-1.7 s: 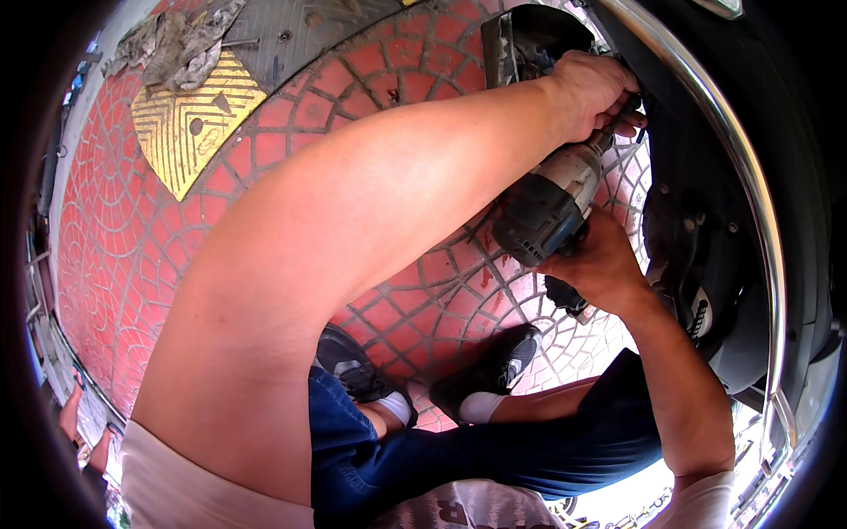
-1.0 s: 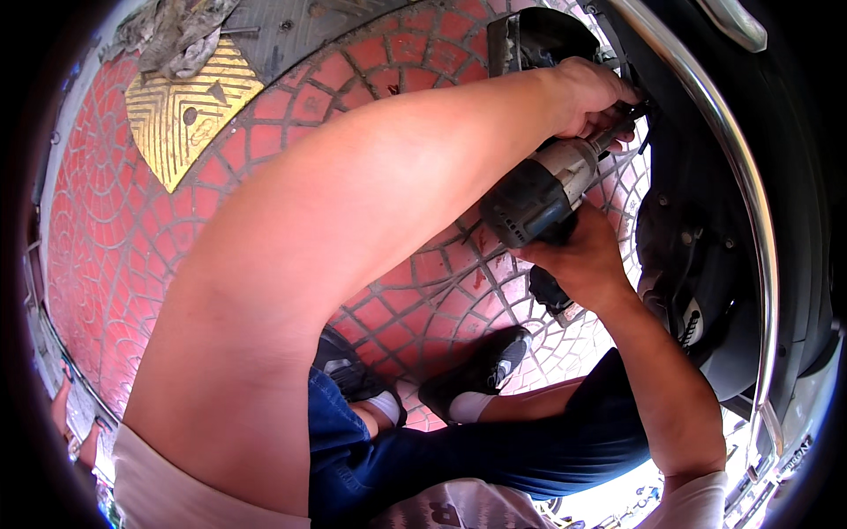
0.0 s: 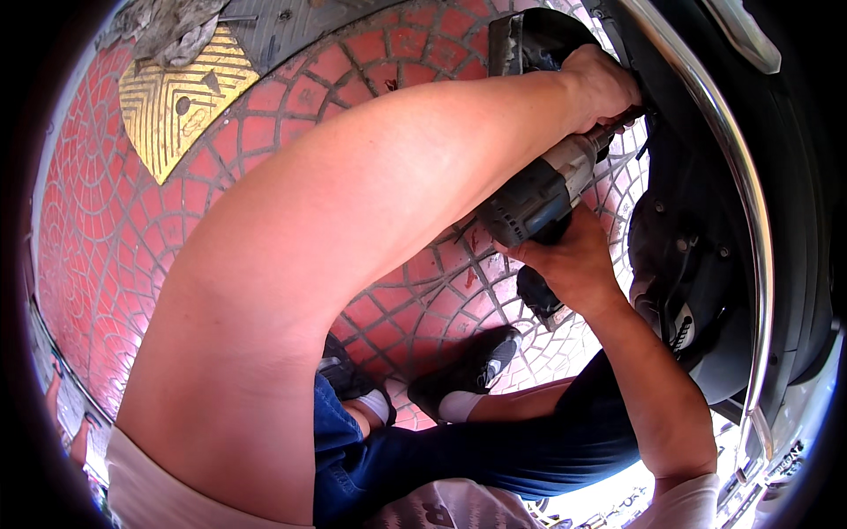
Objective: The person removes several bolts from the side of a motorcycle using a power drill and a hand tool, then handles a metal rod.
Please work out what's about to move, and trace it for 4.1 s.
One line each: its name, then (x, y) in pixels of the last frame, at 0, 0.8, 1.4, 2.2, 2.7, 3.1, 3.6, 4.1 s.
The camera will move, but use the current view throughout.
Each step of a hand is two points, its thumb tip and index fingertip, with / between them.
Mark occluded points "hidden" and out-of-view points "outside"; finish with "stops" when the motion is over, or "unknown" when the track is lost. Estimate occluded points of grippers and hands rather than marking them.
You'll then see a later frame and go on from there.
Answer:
blue and silver cordless impact wrench: (540, 196) (547, 193) (549, 197) (559, 194) (560, 195) (562, 194) (565, 193) (585, 195)
left hand: (640, 101)/(633, 103) (633, 94)/(630, 104) (642, 100)/(633, 107) (641, 103)/(635, 108) (636, 96)/(635, 107) (632, 95)/(634, 107) (637, 101)/(633, 108) (636, 137)/(624, 135)
right hand: (513, 240)/(526, 208) (509, 232)/(519, 204) (512, 233)/(525, 209) (516, 231)/(527, 207) (518, 232)/(526, 209) (515, 230)/(528, 205) (514, 233)/(529, 191) (520, 229)/(546, 184)

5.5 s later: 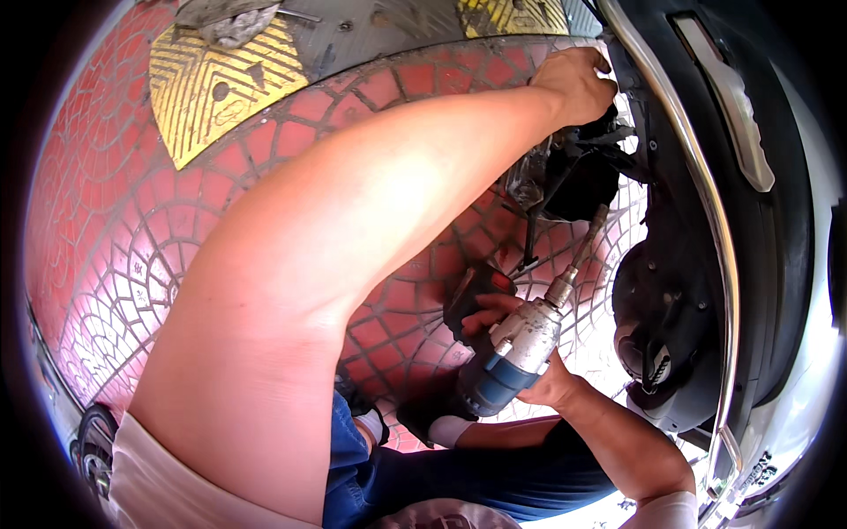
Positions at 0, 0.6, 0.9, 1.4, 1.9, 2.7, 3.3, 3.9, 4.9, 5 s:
blue and silver cordless impact wrench: (513, 354) (504, 357) (504, 356) (505, 355) (505, 358) (509, 357) (568, 289) (576, 249) (584, 225) (595, 232)
long steel socket bit: (590, 235) (576, 230) (577, 231) (578, 229) (577, 229) (580, 224) (628, 195) (634, 176) hidden hidden
left hand: (609, 86)/(601, 70) (634, 79)/(636, 94) (636, 91)/(638, 107) (609, 94)/(606, 103) (636, 118)/(634, 127) (646, 132)/(643, 137) (653, 137)/(650, 143) stops
right hand: (482, 383)/(480, 305) (477, 384)/(474, 309) (475, 383)/(474, 308) (479, 382)/(476, 308) (475, 388)/(474, 311) (479, 391)/(477, 311) (513, 329)/(529, 272) (541, 279)/(549, 245) (528, 254)/(542, 222) (536, 254)/(551, 222)

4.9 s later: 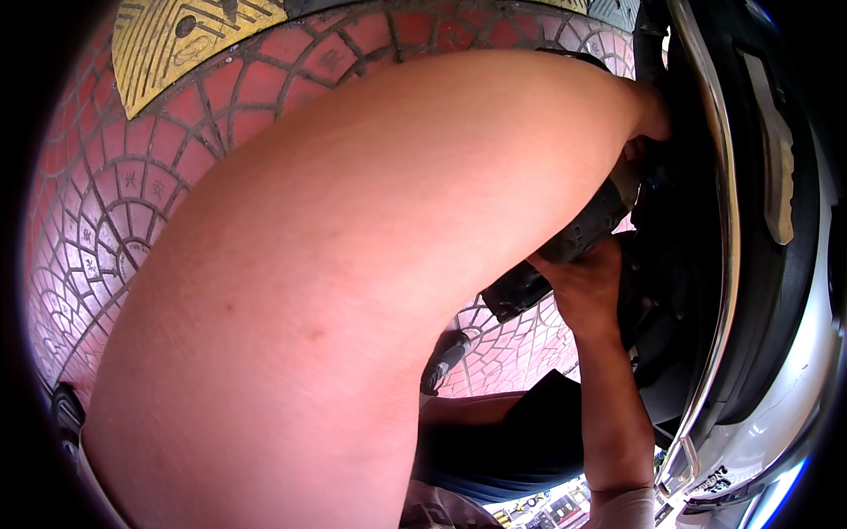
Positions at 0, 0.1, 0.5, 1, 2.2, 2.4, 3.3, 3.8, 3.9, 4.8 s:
blue and silver cordless impact wrench: (588, 222) (598, 233) (603, 228) (605, 222) (589, 198) (585, 191) (584, 188) (567, 232) (568, 238) (574, 236)
left hand: (659, 141)/(655, 151) (663, 144)/(657, 153) (661, 141)/(657, 152) (662, 146)/(656, 148) (661, 148)/(651, 146) (660, 147)/(648, 144) (652, 162)/(639, 162) (641, 197)/(624, 195) (643, 198)/(626, 199) (649, 203)/(636, 201)
right hand: (523, 243)/(542, 210) (532, 244)/(552, 212) (531, 246)/(550, 213) (524, 230)/(548, 201) (529, 223)/(552, 192) (533, 218)/(547, 201) (532, 219)/(550, 199) (520, 263)/(547, 246) (525, 269)/(552, 252) (529, 272)/(550, 257)

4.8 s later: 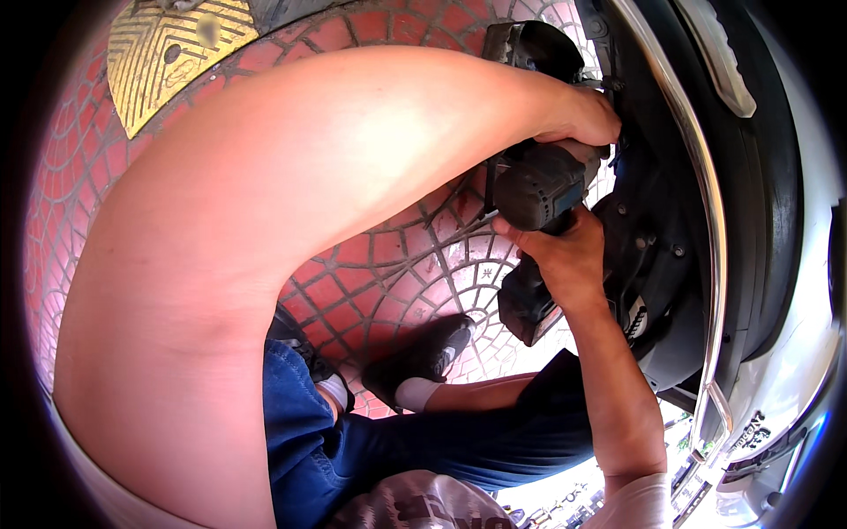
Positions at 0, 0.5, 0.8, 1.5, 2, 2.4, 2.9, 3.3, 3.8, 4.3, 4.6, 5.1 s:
blue and silver cordless impact wrench: (545, 185) (527, 193) (515, 191) (353, 71) (116, 153) (91, 214) (71, 213) (67, 204) (70, 191) (59, 163) (41, 246) (41, 246)
long steel socket bit: hidden hidden hidden outside hidden hidden outside outside outside outside (266, 129) (430, 43)
steel T-handle wrench: hidden hidden hidden outside outside outside outside outside outside (298, 39) (276, 79) (252, 216)
left hand: (616, 140)/(605, 143) (592, 136)/(582, 147) (576, 102)/(563, 117) (340, 83)/(314, 10) unknown
right hand: (501, 223)/(524, 210) (484, 232)/(512, 208) (453, 246)/(470, 206) (262, 172)/(271, 117) (155, 45)/(162, 57) unknown

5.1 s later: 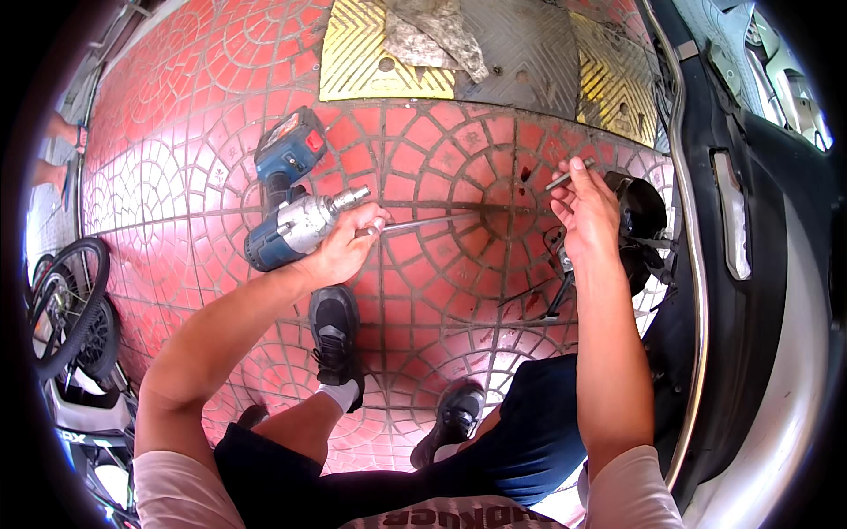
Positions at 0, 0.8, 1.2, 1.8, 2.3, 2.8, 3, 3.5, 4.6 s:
long steel socket bit: (569, 175) (567, 163) (572, 166) (573, 165) (597, 168) (608, 171) (620, 164) (630, 136) (585, 276)
steel T-handle wrench: (413, 224) (376, 127) (385, 140) (440, 166) (462, 171) (487, 177) (486, 182) (449, 164) (519, 294)
left hand: (386, 223)/(393, 225) (320, 113)/(332, 120) (332, 126)/(343, 133) (363, 164)/(383, 170) (370, 170)/(388, 174) (385, 175)/(403, 181) (383, 183)/(394, 191) (318, 190)/(314, 200) (516, 320)/(521, 312)
right hand: (577, 161)/(567, 167) (573, 145)/(562, 152) (579, 148)/(567, 153) (585, 157)/(574, 159) (604, 159)/(593, 162) (612, 162)/(600, 167) (628, 153)/(614, 157) (665, 167)/(600, 174) (738, 250)/(762, 192)

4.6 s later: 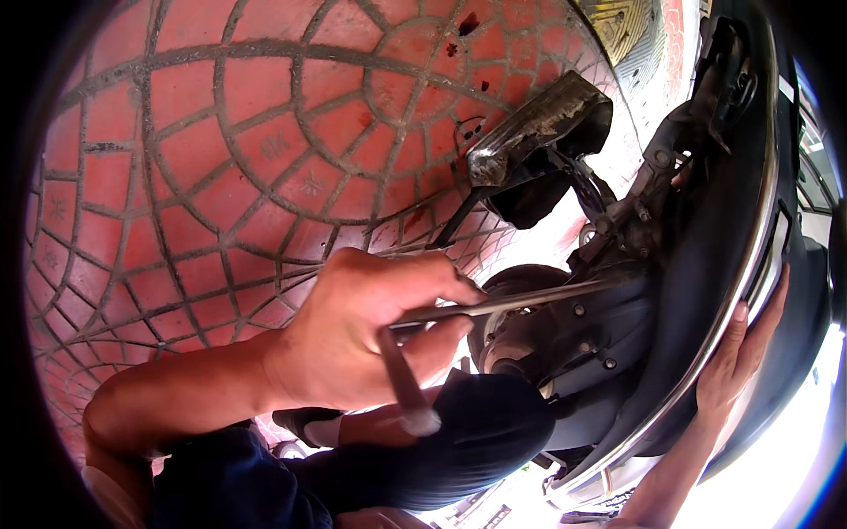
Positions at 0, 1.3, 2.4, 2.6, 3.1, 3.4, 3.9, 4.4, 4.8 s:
steel T-handle wrench: (496, 305) (563, 136) (567, 272) (570, 284) (584, 259) (599, 227) (585, 218) (616, 207) (585, 253)
left hand: (456, 325)/(465, 309) (572, 385)/(497, 346) (487, 325)/(564, 190) (524, 389)/(501, 316) (519, 369)/(477, 295) (646, 271)/(509, 304) (623, 229)/(482, 222) (652, 120)/(514, 186) (546, 321)/(508, 276)
right hand: (751, 306)/(785, 268) (752, 291)/(786, 261) (658, 260)/(646, 261) (651, 264)/(636, 270) (659, 247)/(643, 244) (664, 244)/(651, 239) (658, 232)/(643, 226) (667, 242)/(659, 242) (658, 249)/(640, 248)

